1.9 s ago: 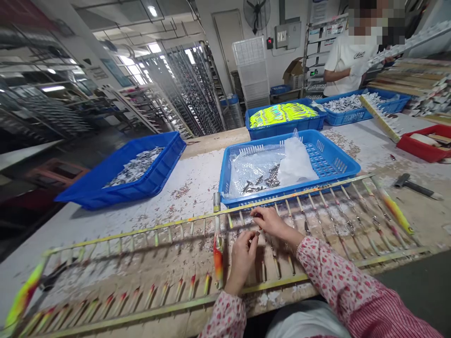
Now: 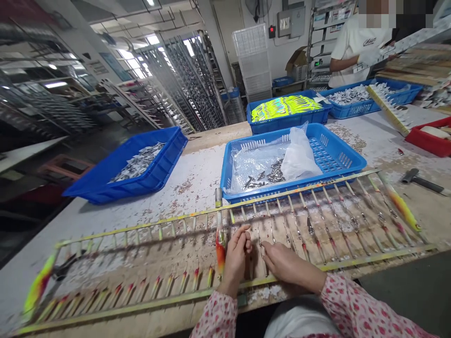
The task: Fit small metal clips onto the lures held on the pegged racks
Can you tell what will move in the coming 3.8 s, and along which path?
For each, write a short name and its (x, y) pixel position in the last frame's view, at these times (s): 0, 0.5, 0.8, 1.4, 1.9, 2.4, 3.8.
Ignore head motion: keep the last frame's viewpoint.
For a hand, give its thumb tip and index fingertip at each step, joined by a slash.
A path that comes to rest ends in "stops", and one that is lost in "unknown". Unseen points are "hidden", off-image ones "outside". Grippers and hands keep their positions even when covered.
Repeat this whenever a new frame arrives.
small metal clip: hidden (248, 241) (242, 217) (242, 220) (239, 245) (243, 249) (248, 241)
left hand: (247, 231)/(250, 226) (247, 243)/(251, 241) (240, 239)/(243, 240) (245, 237)/(248, 238) (239, 238)/(238, 246) (242, 242)/(240, 252) (262, 263)/(258, 252)
right hand: (264, 254)/(261, 255) (251, 243)/(252, 252) (244, 219)/(239, 213) (244, 218)/(237, 216) (247, 266)/(242, 272) (246, 267)/(248, 265) (326, 256)/(315, 255)

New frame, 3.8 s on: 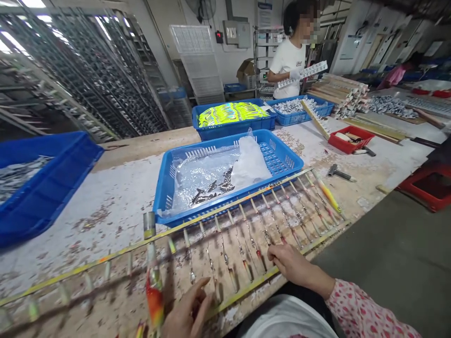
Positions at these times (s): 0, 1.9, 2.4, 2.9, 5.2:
long yellow pegged rack: (154, 284) hidden hidden (243, 226) (252, 222)
left hand: (210, 297)/(208, 283) (218, 193)/(221, 178) (240, 187)/(243, 180) (214, 167)/(216, 168) unknown

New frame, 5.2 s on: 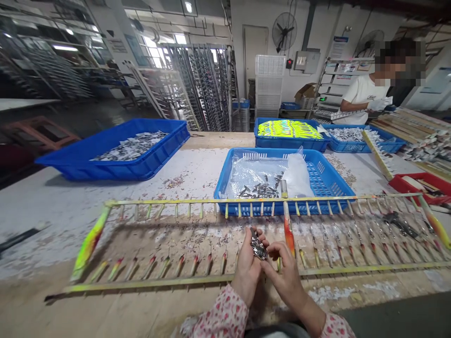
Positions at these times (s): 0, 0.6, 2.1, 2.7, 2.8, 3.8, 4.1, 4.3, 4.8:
handful of small metal clips: hidden (266, 258) (294, 226) (294, 227) (294, 226) hidden hidden hidden hidden
small metal clip: hidden (287, 249) (297, 214) (298, 215) (299, 216) (300, 238) (301, 233) (301, 234) hidden
right hand: (265, 260)/(266, 253) (294, 242)/(293, 250) (298, 211)/(296, 208) (299, 210)/(297, 207) (301, 212)/(298, 210) (302, 254)/(302, 250) (304, 253)/(302, 249) (302, 254)/(302, 249) (305, 249)/(299, 247)

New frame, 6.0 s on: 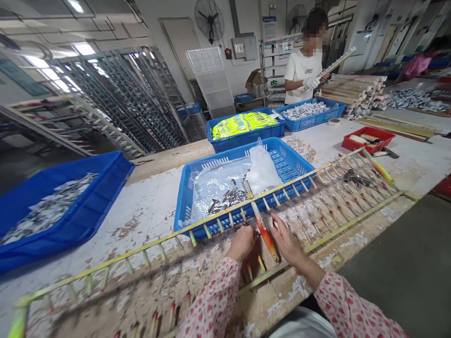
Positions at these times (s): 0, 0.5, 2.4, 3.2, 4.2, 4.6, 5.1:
handful of small metal clips: hidden (236, 259) hidden hidden (220, 258) (226, 252) hidden
small metal clip: hidden (251, 256) (245, 247) (249, 251) hidden hidden hidden
small metal clip: hidden hidden hidden hidden (233, 254) (228, 226) (230, 229)
left hand: (256, 238)/(255, 238) (251, 253)/(248, 261) (243, 243)/(242, 250) (248, 245)/(248, 250) (231, 248)/(232, 253) (231, 246)/(235, 244) (232, 247)/(237, 241)
right hand: (274, 229)/(271, 215) (252, 261)/(248, 258) (259, 264)/(252, 261) (260, 259)/(256, 262) (236, 257)/(238, 261) (232, 223)/(226, 223) (231, 224)/(227, 223)

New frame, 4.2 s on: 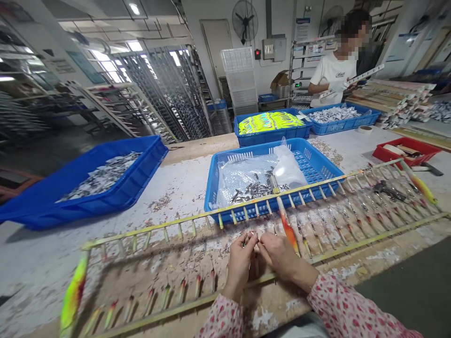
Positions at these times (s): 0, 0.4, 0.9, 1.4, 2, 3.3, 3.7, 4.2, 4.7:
handful of small metal clips: (246, 241) (250, 238) hidden hidden hidden (246, 248) (240, 249) (238, 243) hidden
small metal clip: (257, 240) (254, 215) (255, 218) (258, 243) (259, 244) hidden hidden hidden hidden
small metal clip: hidden hidden hidden hidden hidden (251, 240) (245, 240) (243, 218) (243, 223)
left hand: (257, 235)/(256, 240) (256, 233)/(258, 232) (257, 234)/(262, 230) (257, 236)/(258, 242) (257, 237)/(256, 244) (254, 249)/(253, 240) (248, 246)/(249, 242) (243, 238)/(247, 235) (244, 239)/(249, 238)
right hand: (260, 244)/(261, 248) (257, 212)/(252, 211) (257, 213)/(252, 211) (266, 257)/(261, 253) (267, 257)/(263, 256) (255, 237)/(258, 246) (250, 237)/(252, 247) (247, 218)/(241, 219) (244, 219)/(239, 218)

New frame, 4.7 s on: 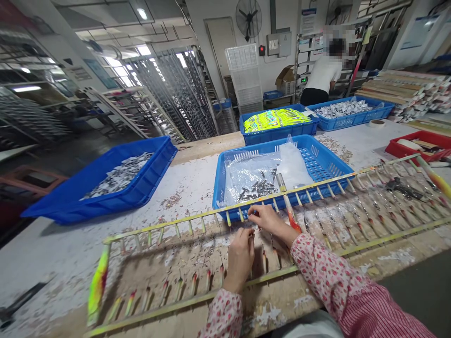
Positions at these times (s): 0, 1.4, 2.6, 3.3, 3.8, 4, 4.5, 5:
handful of small metal clips: hidden (246, 245) (232, 255) (230, 243) hidden hidden hidden hidden
small metal clip: (250, 220) (257, 240) hidden hidden hidden hidden hidden hidden
small metal clip: hidden hidden (245, 246) (237, 219) (238, 226) (243, 240) (240, 252) (243, 250)
left hand: (251, 236)/(256, 234) (255, 245)/(254, 234) (244, 252)/(248, 250) (239, 238)/(241, 238) (242, 238)/(244, 239) (240, 239)/(244, 240) (239, 244)/(240, 250) (241, 242)/(244, 241)
right hand: (251, 217)/(247, 215) (259, 243)/(258, 249) (248, 242)/(250, 248) (241, 219)/(235, 221) (239, 221)/(234, 220) (247, 247)/(245, 246) (246, 263)/(244, 262) (250, 262)/(246, 269)

